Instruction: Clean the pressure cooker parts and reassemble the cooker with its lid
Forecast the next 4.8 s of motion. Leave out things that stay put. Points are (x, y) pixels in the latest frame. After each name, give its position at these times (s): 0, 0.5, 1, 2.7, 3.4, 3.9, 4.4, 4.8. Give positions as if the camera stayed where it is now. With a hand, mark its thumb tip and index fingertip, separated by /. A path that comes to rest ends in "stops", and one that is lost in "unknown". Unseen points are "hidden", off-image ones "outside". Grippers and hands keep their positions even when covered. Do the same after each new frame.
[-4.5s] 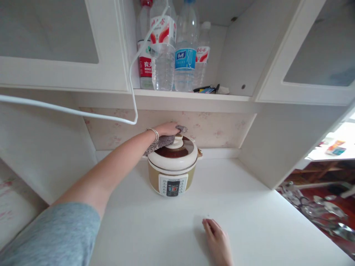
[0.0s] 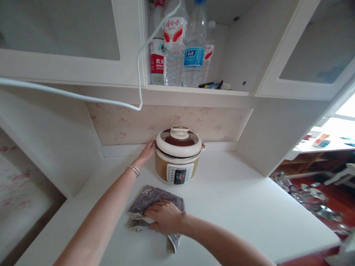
gold and white pressure cooker body: (177, 166) (177, 167) (177, 167) (187, 170) (195, 169) (216, 164) stops
brown and white pressure cooker lid: (179, 140) (179, 142) (177, 143) (189, 144) (197, 143) (220, 141) stops
right hand: (149, 232)/(145, 218) (177, 125)/(180, 120) (169, 131)/(175, 127) (225, 154)/(220, 153) (221, 141)/(209, 141) (242, 141)/(229, 142) unknown

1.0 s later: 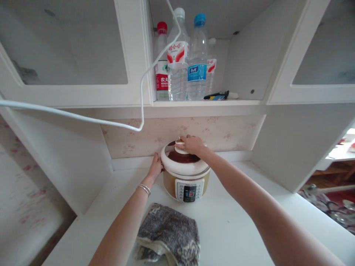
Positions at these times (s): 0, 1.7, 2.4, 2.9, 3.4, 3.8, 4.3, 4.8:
gray patterned cloth: (170, 233) (170, 233) (170, 233) (170, 233) (170, 233) (172, 239) (226, 244) (275, 241)
gold and white pressure cooker body: (186, 183) (198, 185) (206, 184) (230, 178) stops
brown and white pressure cooker lid: (185, 156) (198, 156) (207, 155) (231, 151) stops
left hand: (161, 155)/(157, 151) (172, 160)/(168, 155) (181, 163)/(187, 160) (206, 158)/(210, 158) (172, 185)/(173, 184) (160, 218)/(162, 213) (166, 228)/(167, 232) (163, 236)/(167, 235)
right hand: (176, 144)/(182, 139) (240, 168)/(234, 166) (233, 152)/(220, 152) (257, 151)/(242, 152) unknown

